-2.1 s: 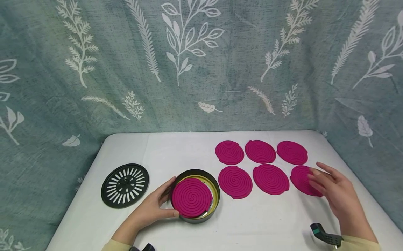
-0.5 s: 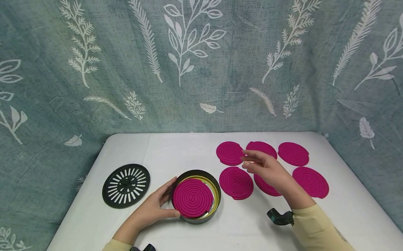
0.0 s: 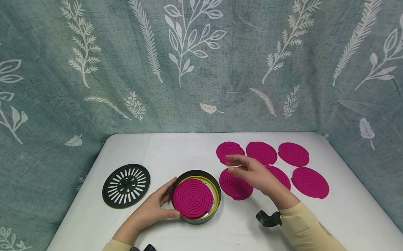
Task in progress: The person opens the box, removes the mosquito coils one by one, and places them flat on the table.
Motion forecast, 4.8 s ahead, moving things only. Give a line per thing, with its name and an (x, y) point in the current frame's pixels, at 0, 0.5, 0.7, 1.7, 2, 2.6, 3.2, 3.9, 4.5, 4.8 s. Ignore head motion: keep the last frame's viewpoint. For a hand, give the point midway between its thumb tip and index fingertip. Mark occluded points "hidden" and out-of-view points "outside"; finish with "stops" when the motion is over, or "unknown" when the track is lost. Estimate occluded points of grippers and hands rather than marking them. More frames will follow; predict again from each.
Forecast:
right hand: (230, 162) (217, 168) (211, 171) (200, 179) (202, 177) (205, 171) (206, 172) (206, 176) (207, 182) (207, 182)

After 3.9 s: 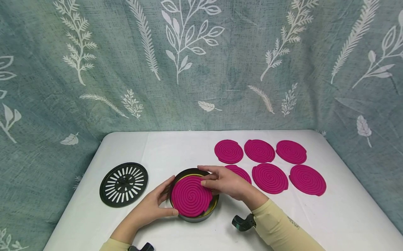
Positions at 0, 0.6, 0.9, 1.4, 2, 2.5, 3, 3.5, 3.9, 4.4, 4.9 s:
magenta spiral mosquito coil: (192, 195) (193, 196) (193, 196) (194, 192) (200, 187) (208, 184) (217, 185) (225, 186) (231, 190) (238, 194) (241, 198)
right hand: (204, 174) (205, 180) (206, 180) (209, 177) (215, 173) (224, 171) (234, 172) (243, 175) (249, 178) (256, 182) (260, 187)

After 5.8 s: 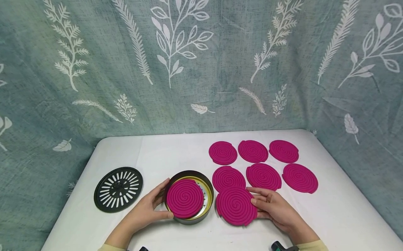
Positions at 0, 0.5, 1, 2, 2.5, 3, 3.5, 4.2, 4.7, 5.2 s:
magenta spiral mosquito coil: (237, 206) (238, 210) (239, 215) (240, 217) stops

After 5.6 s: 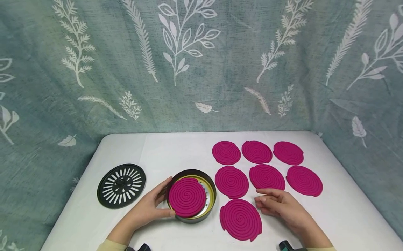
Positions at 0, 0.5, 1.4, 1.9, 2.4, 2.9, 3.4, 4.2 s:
right hand: (261, 192) (254, 181) (225, 171) (211, 174) (200, 176) (193, 180) (193, 178) (195, 171)

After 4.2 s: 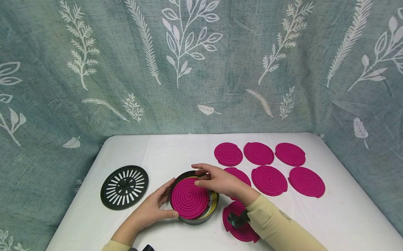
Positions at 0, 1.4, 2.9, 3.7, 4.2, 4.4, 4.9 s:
magenta spiral mosquito coil: (190, 198) (191, 198) (205, 186) (227, 184) (238, 184) (243, 184) (255, 189)
right hand: (198, 172) (202, 178) (220, 171) (244, 170) (256, 171) (260, 171) (273, 176)

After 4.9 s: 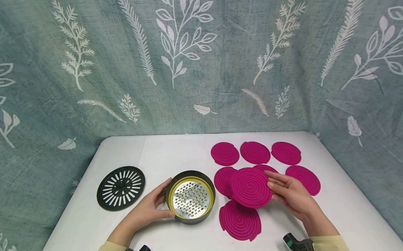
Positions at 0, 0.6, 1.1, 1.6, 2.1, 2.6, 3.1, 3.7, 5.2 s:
magenta spiral mosquito coil: (251, 188) (265, 194) (275, 202) (279, 209) (281, 213) (283, 214) (286, 216) stops
right hand: (269, 175) (281, 182) (292, 190) (295, 196) (296, 198) (296, 200) (299, 202) (302, 201) (303, 198)

